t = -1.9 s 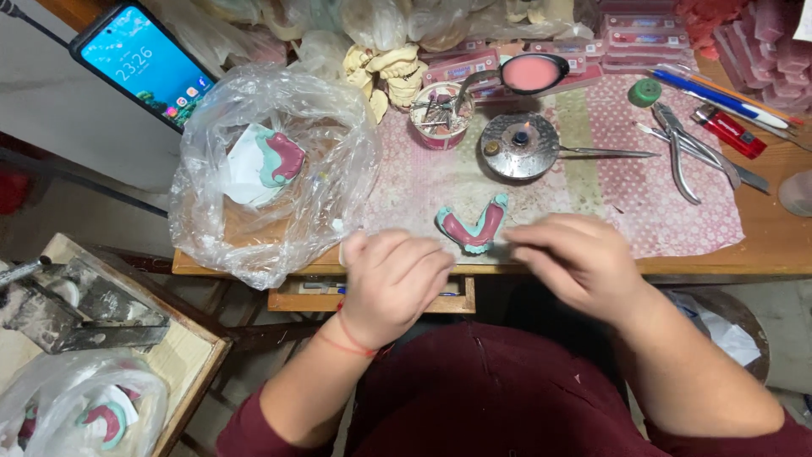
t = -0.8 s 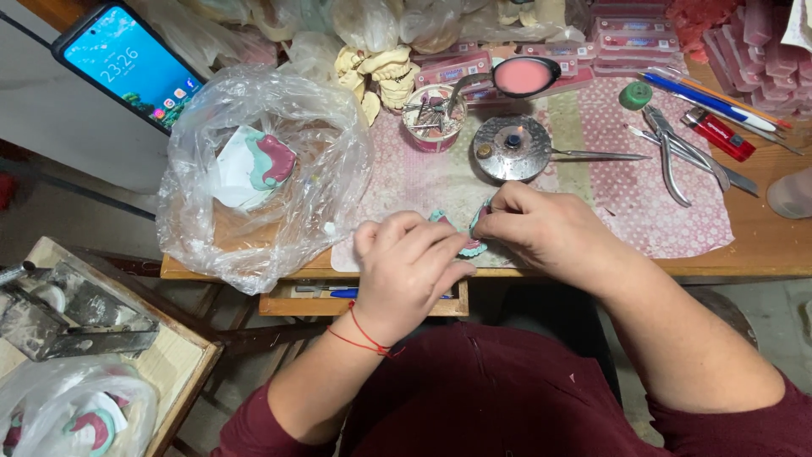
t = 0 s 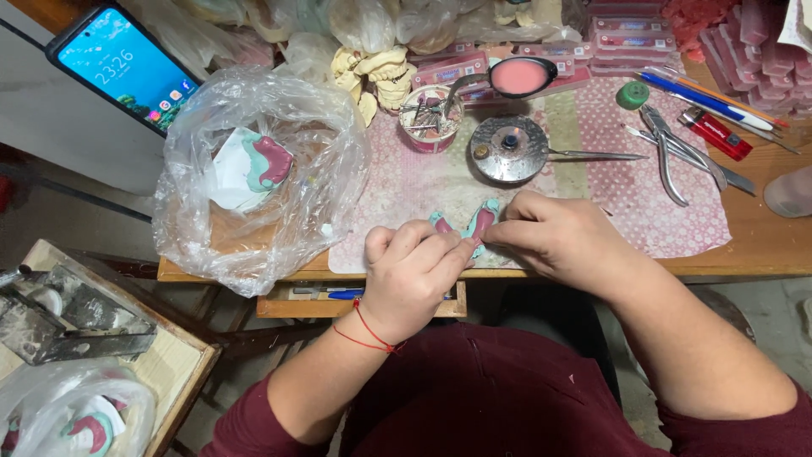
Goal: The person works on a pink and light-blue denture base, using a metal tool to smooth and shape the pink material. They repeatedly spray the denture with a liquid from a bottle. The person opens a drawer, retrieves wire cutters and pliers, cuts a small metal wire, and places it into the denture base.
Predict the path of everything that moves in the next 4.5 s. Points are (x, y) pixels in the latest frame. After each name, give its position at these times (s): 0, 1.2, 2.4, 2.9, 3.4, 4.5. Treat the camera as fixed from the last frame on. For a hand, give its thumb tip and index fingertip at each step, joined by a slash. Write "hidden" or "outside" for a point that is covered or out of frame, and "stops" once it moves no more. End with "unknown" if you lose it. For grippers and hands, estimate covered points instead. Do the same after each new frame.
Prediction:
left hand: (475, 250)/(469, 245) (477, 252)/(470, 243) (471, 244)/(467, 252) (473, 244)/(470, 250) (470, 254)/(469, 240) (437, 213)/(439, 215)
right hand: (503, 237)/(493, 239) (488, 228)/(484, 213) (481, 233)/(489, 230) (481, 232)/(487, 230) (531, 209)/(522, 199) (612, 233)/(609, 227)

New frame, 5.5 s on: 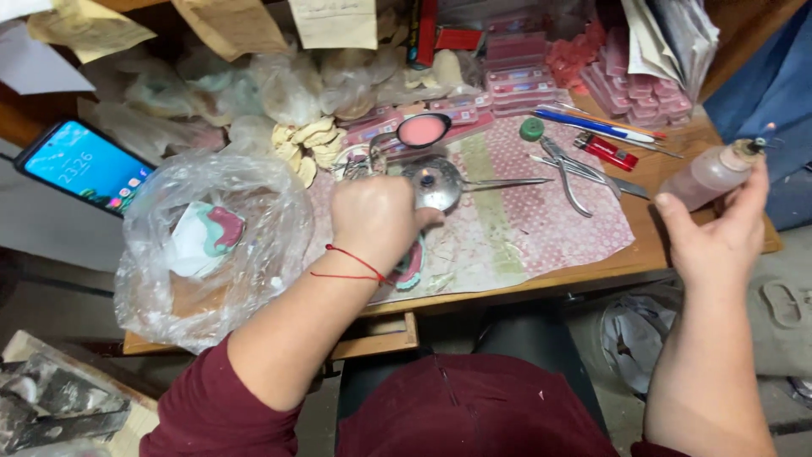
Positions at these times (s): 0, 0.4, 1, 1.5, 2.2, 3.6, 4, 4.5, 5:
pink and light-blue denture base: (407, 269) (407, 269) (404, 265) (384, 254) (381, 245) (400, 256) (400, 256) (410, 260) (406, 263)
translucent plastic bottle with nozzle: (710, 175) (719, 179) (508, 262) (469, 270) (438, 283) (660, 189) stops
round metal spirit burner with handle: (433, 185) (425, 164) stops
left hand: (441, 217)/(397, 206) (418, 222)/(368, 224) (425, 286)/(376, 245) (404, 274)/(348, 228) (395, 263)/(344, 227) (360, 287)/(347, 268) (352, 310)/(348, 309) (391, 266)/(392, 263) (381, 256)/(379, 247)
right hand: (661, 196)/(753, 155) (670, 193)/(720, 168) (495, 293)/(512, 248) (465, 303)/(475, 254) (436, 312)/(442, 257) (686, 271)/(694, 236) (516, 280)/(523, 262) (412, 261)/(408, 260) (415, 248)/(417, 244)

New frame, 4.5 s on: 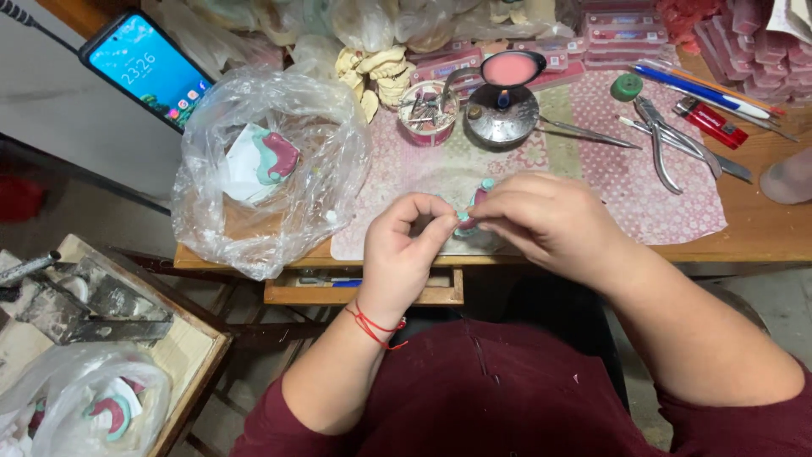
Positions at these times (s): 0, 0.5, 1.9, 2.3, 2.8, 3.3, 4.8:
left hand: (451, 219)/(451, 216) (442, 206)/(441, 197) (458, 219)/(466, 215) (462, 223)/(471, 218) (463, 223)/(474, 215) (463, 223)/(468, 216) (466, 222)/(465, 221)
right hand: (481, 215)/(476, 213) (480, 202)/(482, 199) (495, 211)/(487, 212) (496, 209)/(486, 214) (498, 206)/(488, 207) (484, 209)/(477, 205) (486, 217)/(490, 222)

